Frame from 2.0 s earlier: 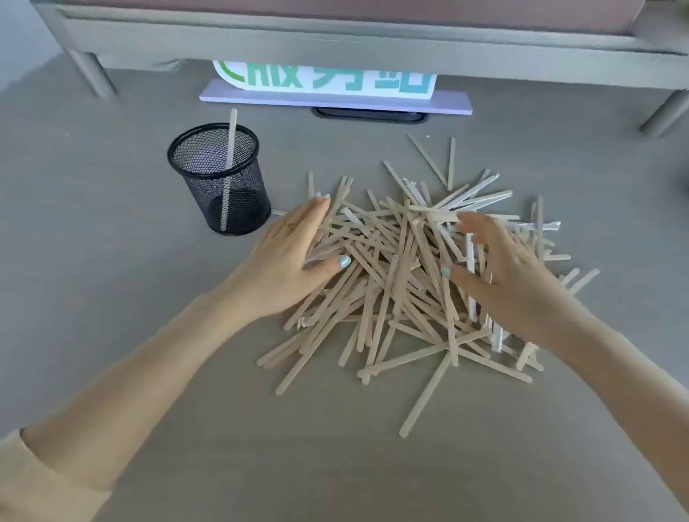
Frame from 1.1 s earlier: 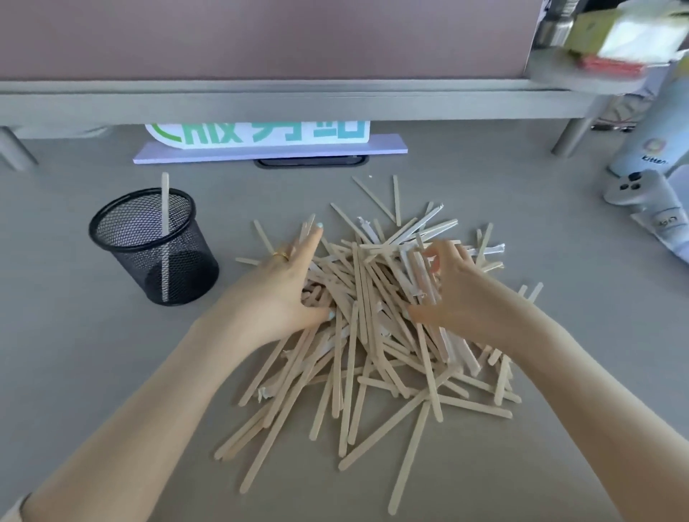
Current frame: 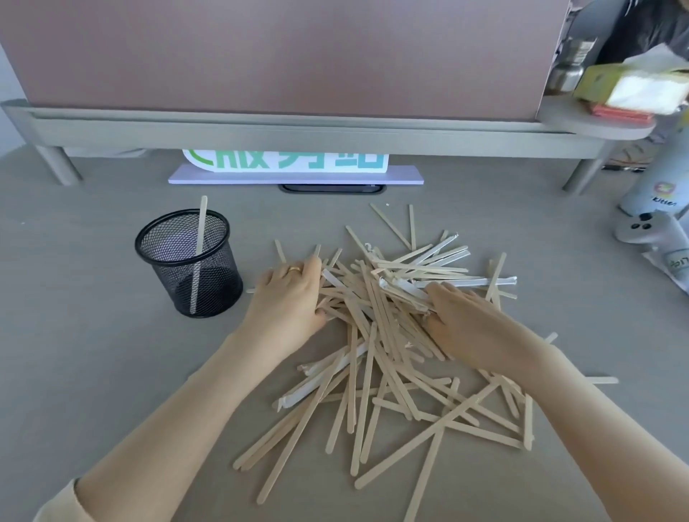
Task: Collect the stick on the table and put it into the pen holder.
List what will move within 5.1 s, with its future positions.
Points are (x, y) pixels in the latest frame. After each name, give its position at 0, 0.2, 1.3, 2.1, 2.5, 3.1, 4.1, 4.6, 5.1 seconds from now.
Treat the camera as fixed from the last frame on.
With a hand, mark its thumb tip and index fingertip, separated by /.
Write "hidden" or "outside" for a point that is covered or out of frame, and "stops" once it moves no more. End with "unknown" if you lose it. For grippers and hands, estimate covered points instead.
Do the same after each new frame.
bunch of wooden sticks: (301, 296) (302, 292) (283, 225) (295, 241) (144, 136) (152, 204) (184, 246) stops
bunch of wooden and wrapped sticks: (452, 312) (451, 303) (415, 211) (366, 268) (355, 189) (202, 229) (210, 238) stops
left hand: (322, 300)/(318, 269) (311, 295)/(323, 243) (310, 211)/(302, 234) (321, 214)/(303, 251) (141, 42)/(130, 126) (152, 139)/(157, 186) (158, 167)/(170, 153) (348, 356)/(332, 269) (324, 340)/(324, 260)
right hand: (427, 308)/(435, 315) (421, 291)/(422, 291) (389, 211)/(400, 234) (337, 243)/(356, 268) (349, 134)/(359, 181) (187, 206)/(211, 220) (257, 236)/(261, 218) (337, 368)/(360, 275) (368, 326)/(360, 284)

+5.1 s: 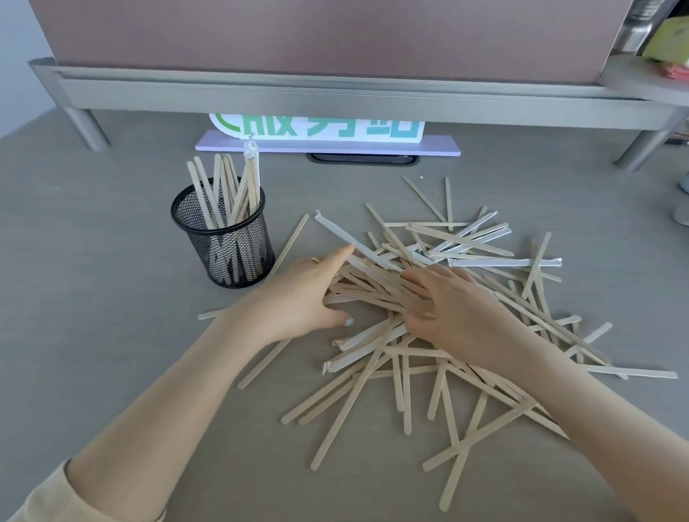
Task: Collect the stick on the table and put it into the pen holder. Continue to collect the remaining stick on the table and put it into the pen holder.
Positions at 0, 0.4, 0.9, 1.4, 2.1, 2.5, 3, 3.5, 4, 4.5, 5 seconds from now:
bunch of wooden and wrapped sticks: (377, 288) (388, 287) (401, 277) (427, 224) (401, 233) (379, 267) (395, 252) (366, 235) (207, 97) (221, 201) (228, 218)
left hand: (358, 317)/(358, 235) (335, 287)/(335, 272) (346, 287)/(340, 261) (311, 272)/(307, 238) (443, 284)/(401, 223) (380, 283)/(372, 252) (350, 236)/(368, 254) (271, 222)/(287, 217) (254, 253)/(167, 196) (258, 256)/(192, 201) (235, 248)/(155, 200)
right hand: (405, 304)/(396, 261) (390, 292)/(401, 271) (396, 278)/(414, 278) (417, 200)/(425, 234) (383, 201)/(394, 214) (376, 235)/(369, 243) (399, 206)/(394, 236) (352, 199)/(350, 230) (173, 101)/(187, 137) (208, 137)/(193, 131) (358, 256)/(355, 235)

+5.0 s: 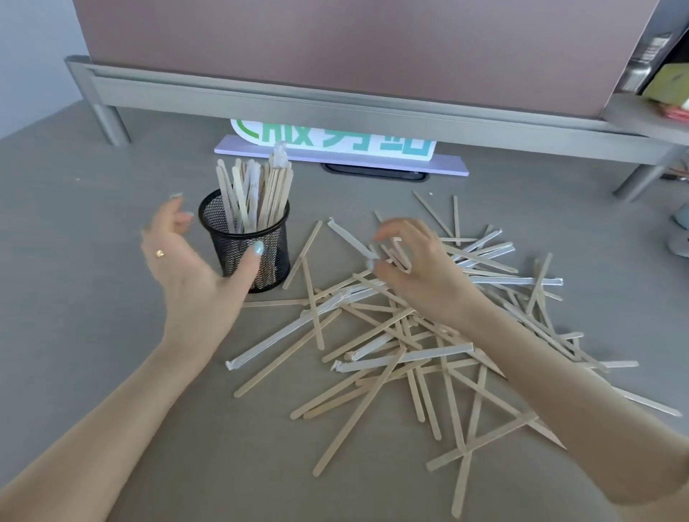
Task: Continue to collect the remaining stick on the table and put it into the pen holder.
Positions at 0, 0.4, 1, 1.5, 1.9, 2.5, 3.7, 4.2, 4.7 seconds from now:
bunch of wooden and wrapped sticks: hidden hidden (332, 315) (327, 318) (326, 311) (322, 283) (340, 232) (317, 238) (315, 274)
bunch of wooden sticks: hidden hidden (437, 299) (434, 300) (435, 302) (438, 270) (452, 224) (430, 263) (417, 265)
left hand: (257, 247)/(184, 196) (354, 319)/(315, 246) (365, 308)/(370, 255) (345, 316)/(337, 313) (340, 310)/(350, 299) (329, 285)/(319, 290) (371, 225)/(345, 249) (348, 210)/(333, 235) (350, 210)/(348, 215)
right hand: (372, 263)/(369, 243) (418, 333)/(439, 262) (417, 311)/(412, 270) (420, 304)/(420, 290) (400, 289)/(417, 288) (412, 259)/(421, 271) (450, 182)/(449, 211) (417, 204)/(426, 221) (389, 222)/(403, 255)

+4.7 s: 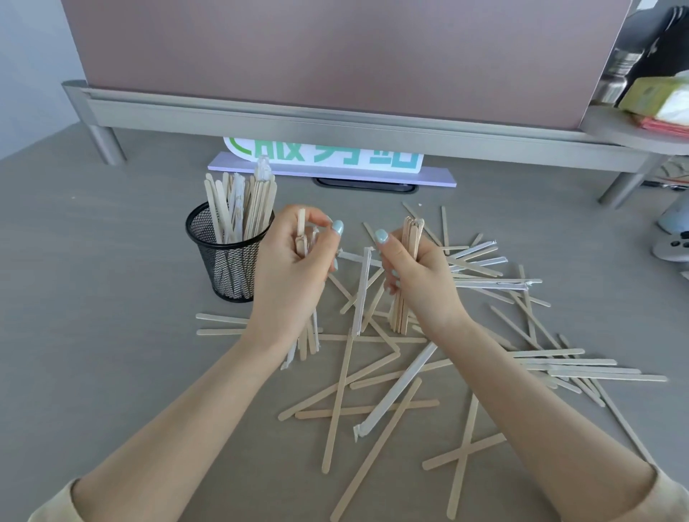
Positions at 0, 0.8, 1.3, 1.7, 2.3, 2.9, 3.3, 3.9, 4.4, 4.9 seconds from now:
bunch of wooden and wrapped sticks: (305, 285) (322, 281) (261, 121) (239, 212) (251, 227) hidden hidden hidden hidden hidden
bunch of wooden sticks: (406, 274) (335, 299) (264, 150) (248, 217) (261, 232) hidden hidden hidden hidden hidden
bunch of wooden and wrapped sticks: hidden hidden hidden hidden hidden (450, 264) (415, 307) (390, 313) (385, 307) (394, 304)
left hand: (336, 222)/(334, 227) (272, 192)/(296, 216) (257, 268)/(177, 209) (252, 271)/(187, 214) (251, 268)/(169, 212) (337, 278)/(323, 245) (359, 254)/(335, 230) (370, 307)/(349, 248) (360, 328)/(376, 265) (327, 314)/(336, 258)
right hand: (376, 233)/(391, 264) (284, 292)/(312, 307) (234, 109)/(240, 136) (232, 155)/(229, 143) (324, 202)/(319, 184) (432, 245)/(437, 229) (399, 293)/(390, 265) (419, 361)/(392, 279) (387, 328)/(377, 263) (387, 328)/(373, 285)

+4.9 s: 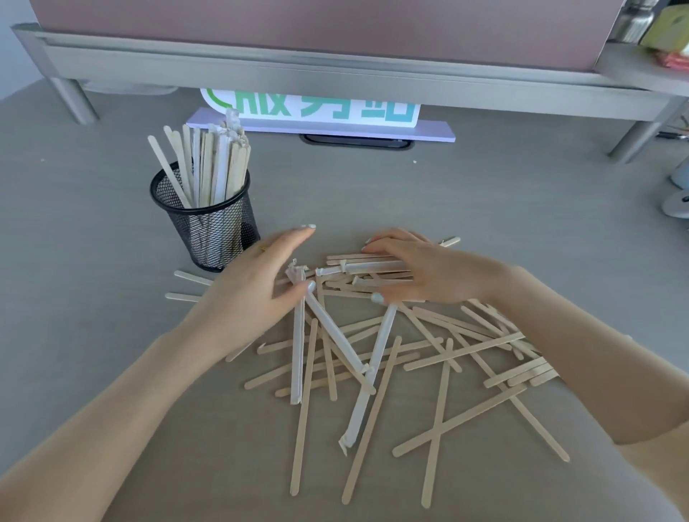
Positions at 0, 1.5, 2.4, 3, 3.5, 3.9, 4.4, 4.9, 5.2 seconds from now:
bunch of wooden and wrapped sticks: (382, 267) (370, 245) (431, 140) (416, 207) (347, 66) (204, 133) (215, 186) (232, 188) (232, 188)
wooden stick: hidden hidden hidden (363, 225) (286, 212) (286, 212) (286, 212) (286, 212) (328, 249)
left hand: (310, 277)/(317, 217) (223, 221)/(179, 182) (224, 221)/(186, 179) (227, 223)/(187, 180) (242, 240)/(187, 185) stops
right hand: (373, 291)/(360, 248) (378, 258)/(384, 256) (395, 118)/(404, 139) (392, 160)/(398, 190) outside/(348, 29) (155, 93)/(178, 126) (161, 128)/(179, 126) (377, 183)/(346, 171) (392, 220)/(381, 222)

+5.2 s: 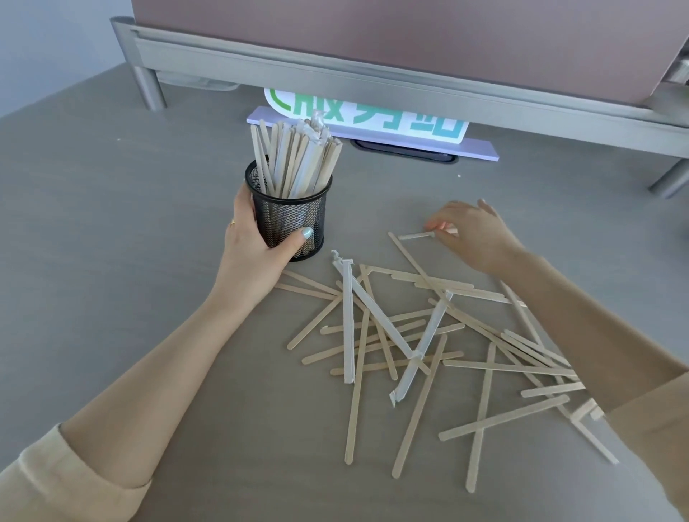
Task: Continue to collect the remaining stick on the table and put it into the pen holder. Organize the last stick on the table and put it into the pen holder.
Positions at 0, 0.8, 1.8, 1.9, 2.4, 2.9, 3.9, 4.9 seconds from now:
bunch of wooden and wrapped sticks: (398, 336) (403, 325) (427, 300) (426, 294) (408, 279) (406, 277) (391, 275) (390, 272)
left hand: (305, 227)/(260, 174) (354, 365)/(351, 274) (438, 363)/(439, 288) (422, 336)/(434, 288) (394, 303)/(399, 245) (378, 283)/(404, 245) (383, 284)/(386, 238) (371, 271)/(376, 251)
right hand: (438, 226)/(426, 228) (472, 323)/(480, 271) (465, 293)/(468, 265) (445, 287)/(453, 254) (432, 309)/(424, 257) (409, 335)/(429, 238) (412, 290)/(407, 252) (377, 280)/(394, 263)

